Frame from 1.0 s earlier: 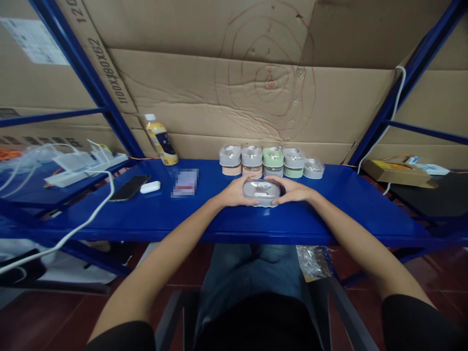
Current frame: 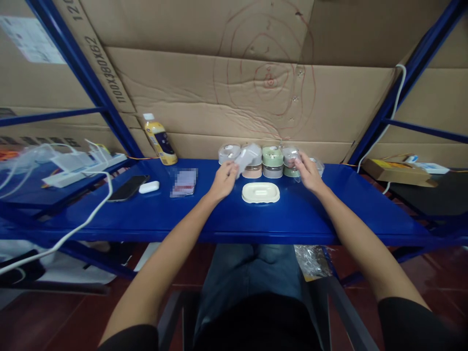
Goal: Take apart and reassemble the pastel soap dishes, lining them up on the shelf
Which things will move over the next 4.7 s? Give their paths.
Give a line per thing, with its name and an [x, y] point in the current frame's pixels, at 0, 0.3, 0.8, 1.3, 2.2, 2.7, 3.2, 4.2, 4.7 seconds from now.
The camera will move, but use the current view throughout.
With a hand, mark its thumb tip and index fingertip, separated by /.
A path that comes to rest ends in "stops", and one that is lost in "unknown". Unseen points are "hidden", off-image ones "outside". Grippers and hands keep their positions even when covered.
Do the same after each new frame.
grey soap dish: [260, 193] [260, 193] [264, 189] [263, 190] [289, 196] [341, 174] [340, 173] [335, 168] [335, 168]
grey soap dish: [318, 167] [318, 167] [318, 167] [318, 167] [318, 167] [318, 167] [312, 168] [265, 192] [264, 200]
clear soap dish lid: [294, 158] [293, 157] [266, 181] [263, 186] [289, 192] [341, 171] hidden hidden hidden
grey soap dish tray: [246, 159] [254, 169] [262, 191] [262, 193] [289, 199] hidden hidden hidden hidden
clear soap dish lid: hidden hidden hidden hidden hidden hidden hidden [265, 188] [297, 160]
grey soap dish tray: hidden hidden hidden hidden hidden hidden hidden [264, 195] [262, 185]
left hand: [239, 166]/[243, 170] [248, 177]/[250, 175] [263, 202]/[258, 170] [265, 203]/[258, 169] [259, 204]/[257, 180] [260, 199]/[258, 188] [260, 199]/[257, 189] [262, 210]/[260, 172] [259, 190]/[261, 188]
right hand: [294, 160]/[289, 154] [292, 161]/[288, 154] [265, 197]/[260, 173] [261, 204]/[253, 179] [294, 212]/[289, 181] [340, 170]/[352, 169] [310, 170]/[316, 158] [265, 201]/[262, 176] [290, 165]/[291, 157]

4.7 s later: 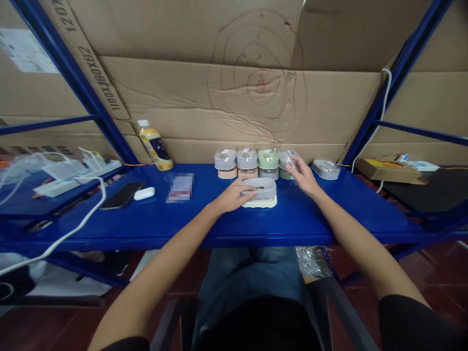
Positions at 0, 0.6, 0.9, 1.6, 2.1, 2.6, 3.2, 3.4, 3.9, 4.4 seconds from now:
grey soap dish: [260, 202] [260, 202] [262, 193] [264, 197] [278, 202] [308, 182] [307, 170] stops
grey soap dish: [288, 160] [288, 160] [288, 160] [288, 160] [288, 160] [288, 160] [288, 160] [288, 159] [296, 146] [258, 192]
clear soap dish lid: [292, 162] [286, 172] [263, 189] [264, 193] [281, 198] [309, 179] hidden hidden hidden hidden
grey soap dish tray: [259, 188] [261, 191] [260, 196] [263, 200] [280, 205] hidden hidden hidden hidden hidden
clear soap dish lid: hidden hidden hidden hidden hidden hidden hidden hidden [297, 143] [259, 188]
left hand: [256, 193]/[258, 191] [258, 198]/[258, 188] [262, 207]/[255, 175] [264, 212]/[260, 176] [263, 208]/[260, 181] [261, 203]/[261, 186] [261, 203]/[261, 187] [261, 203]/[261, 187] [261, 200]/[258, 182] [256, 204]/[254, 175]
right hand: [285, 167]/[286, 159] [279, 184]/[276, 164] [265, 206]/[255, 181] [263, 211]/[253, 184] [286, 219]/[278, 189] [305, 191]/[314, 176] [292, 168]/[304, 153] [281, 163]/[294, 150] [293, 153]/[303, 141] [268, 204]/[255, 180]

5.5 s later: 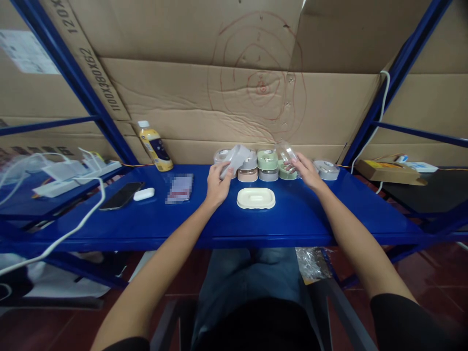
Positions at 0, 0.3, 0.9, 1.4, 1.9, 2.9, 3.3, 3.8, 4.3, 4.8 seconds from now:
grey soap dish: [256, 198] [256, 198] [259, 194] [263, 193] [329, 154] [328, 161] stops
green soap dish: [287, 172] [287, 172] [287, 172] [287, 172] [287, 172] [289, 178] [286, 192] [259, 198] [256, 198] [261, 194]
clear soap dish lid: [287, 155] [283, 167] [259, 190] [263, 189] [329, 151] hidden hidden hidden hidden hidden
grey soap dish tray: [234, 161] [259, 189] [258, 197] [263, 196] hidden hidden hidden hidden hidden hidden
clear soap dish lid: hidden hidden hidden hidden hidden hidden [281, 186] [283, 168] [288, 167] [263, 184]
green soap dish tray: hidden hidden hidden hidden hidden hidden [286, 196] [259, 195] [237, 164] [259, 195]
left hand: [233, 169]/[233, 164] [256, 197]/[257, 183] [260, 211]/[253, 174] [257, 204]/[250, 173] [255, 194]/[249, 176] [254, 193]/[249, 178] [259, 204]/[253, 176] [260, 207]/[260, 195] [238, 174]/[238, 174] [262, 210]/[256, 177]
right hand: [290, 159]/[285, 157] [280, 175]/[277, 161] [259, 208]/[252, 182] [268, 205]/[259, 178] [319, 158]/[340, 151] [278, 181]/[285, 172] [273, 194]/[282, 179] [273, 175]/[280, 160] [279, 170]/[286, 157] [260, 199]/[254, 174]

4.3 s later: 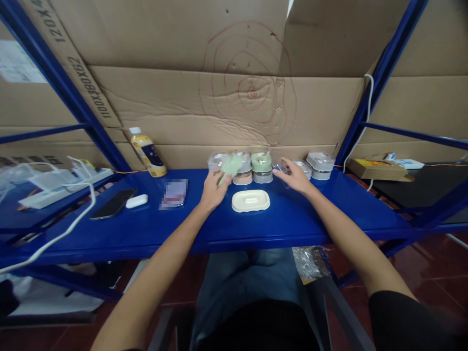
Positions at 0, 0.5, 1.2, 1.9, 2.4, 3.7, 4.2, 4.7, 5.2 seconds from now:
green soap dish: [251, 201] [255, 197] [256, 197] [285, 181] hidden [279, 171] stops
green soap dish: [261, 162] [261, 162] [261, 162] [261, 162] [261, 162] [252, 195] [253, 201] stops
clear soap dish lid: [282, 169] [257, 186] [255, 193] [285, 178] hidden hidden hidden hidden hidden
green soap dish tray: [230, 168] [254, 198] [254, 199] hidden hidden hidden hidden hidden hidden
clear soap dish lid: hidden hidden hidden hidden hidden [252, 191] [277, 164] [277, 159] [267, 180]
green soap dish tray: hidden hidden hidden hidden hidden [252, 198] [253, 199] [235, 169] [253, 198]
left hand: [232, 177]/[233, 177] [257, 212]/[250, 179] [260, 213]/[248, 175] [250, 196]/[247, 182] [249, 195]/[247, 183] [254, 211]/[250, 179] [254, 213]/[254, 197] [235, 178]/[235, 175] [254, 213]/[251, 180]
right hand: [272, 171]/[279, 159] [254, 202]/[248, 177] [246, 197]/[243, 187] [279, 191]/[286, 175] [261, 167]/[273, 155] [254, 212]/[247, 185] [278, 164]/[275, 163] [280, 162]/[277, 161] [265, 193]/[260, 177]

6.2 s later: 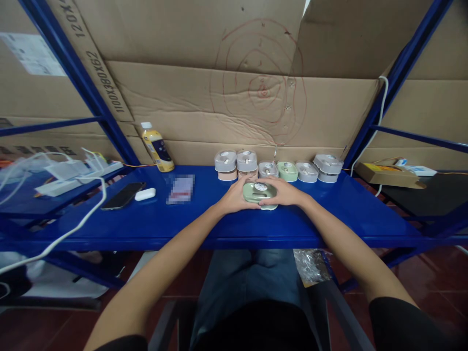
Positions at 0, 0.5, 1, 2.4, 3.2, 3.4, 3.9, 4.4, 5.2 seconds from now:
green soap dish: [260, 194] [260, 193] [261, 195] [304, 161] [308, 163] stops
grey soap dish: [268, 170] [268, 170] [268, 170] [268, 170] [268, 186] [267, 192] [258, 199] [255, 201] [258, 195]
clear soap dish lid: hidden hidden hidden hidden hidden [264, 187] [278, 166] [282, 165] [258, 191]
grey soap dish tray: hidden hidden hidden hidden hidden [269, 197] [257, 197] [248, 178] [257, 198]
left hand: [261, 209]/[256, 175] [257, 209]/[255, 177] [257, 210]/[255, 181] [252, 193]/[250, 179] [252, 192]/[249, 178] [256, 201]/[249, 174] [256, 210]/[259, 198] [249, 188]/[246, 180] [260, 212]/[252, 171]
right hand: [259, 205]/[253, 182] [261, 203]/[255, 180] [262, 205]/[256, 182] [296, 161]/[309, 154] [254, 187]/[268, 174] [256, 195]/[262, 177] [271, 174]/[274, 163] [276, 167]/[275, 159] [256, 209]/[246, 185]

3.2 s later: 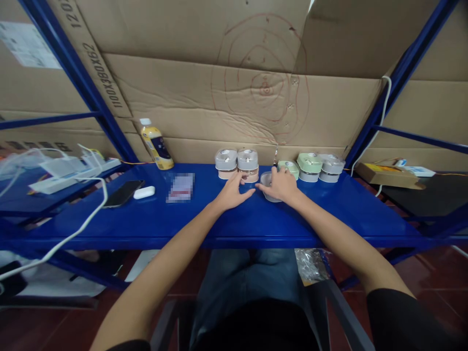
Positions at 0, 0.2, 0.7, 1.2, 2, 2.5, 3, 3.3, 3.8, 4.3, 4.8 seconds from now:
grey soap dish: [271, 185] [269, 191] [259, 198] [256, 200] [260, 194] [269, 193] [268, 173] [268, 172] [269, 171] stops
grey soap dish: [247, 160] [247, 160] [247, 160] [247, 160] [247, 160] [247, 160] [247, 160] [247, 159] [252, 156] [258, 193] [260, 191]
clear soap dish lid: hidden [265, 186] [279, 165] [284, 164] [259, 190] [269, 190] [268, 170] hidden hidden hidden hidden
grey soap dish tray: hidden [270, 196] [258, 196] [250, 177] [258, 197] [269, 197] hidden hidden hidden hidden hidden
clear soap dish lid: hidden hidden hidden hidden hidden hidden hidden hidden [252, 153] [258, 189] [259, 187]
left hand: [254, 191]/[250, 177] [257, 200]/[251, 172] [258, 209]/[261, 197] [250, 187]/[247, 179] [261, 211]/[253, 169] [253, 194]/[250, 175] [250, 189]/[249, 179] [249, 188]/[248, 179] [245, 182]/[243, 175] [254, 202]/[251, 174] [259, 206]/[253, 175]
right hand: [255, 186]/[269, 173] [257, 193]/[263, 176] [273, 173]/[275, 162] [277, 166]/[277, 157] [257, 208]/[247, 183] [276, 210]/[266, 180] [271, 183]/[274, 169] [251, 167]/[259, 155] [249, 163]/[258, 148] [273, 203]/[259, 181] [260, 200]/[256, 177]

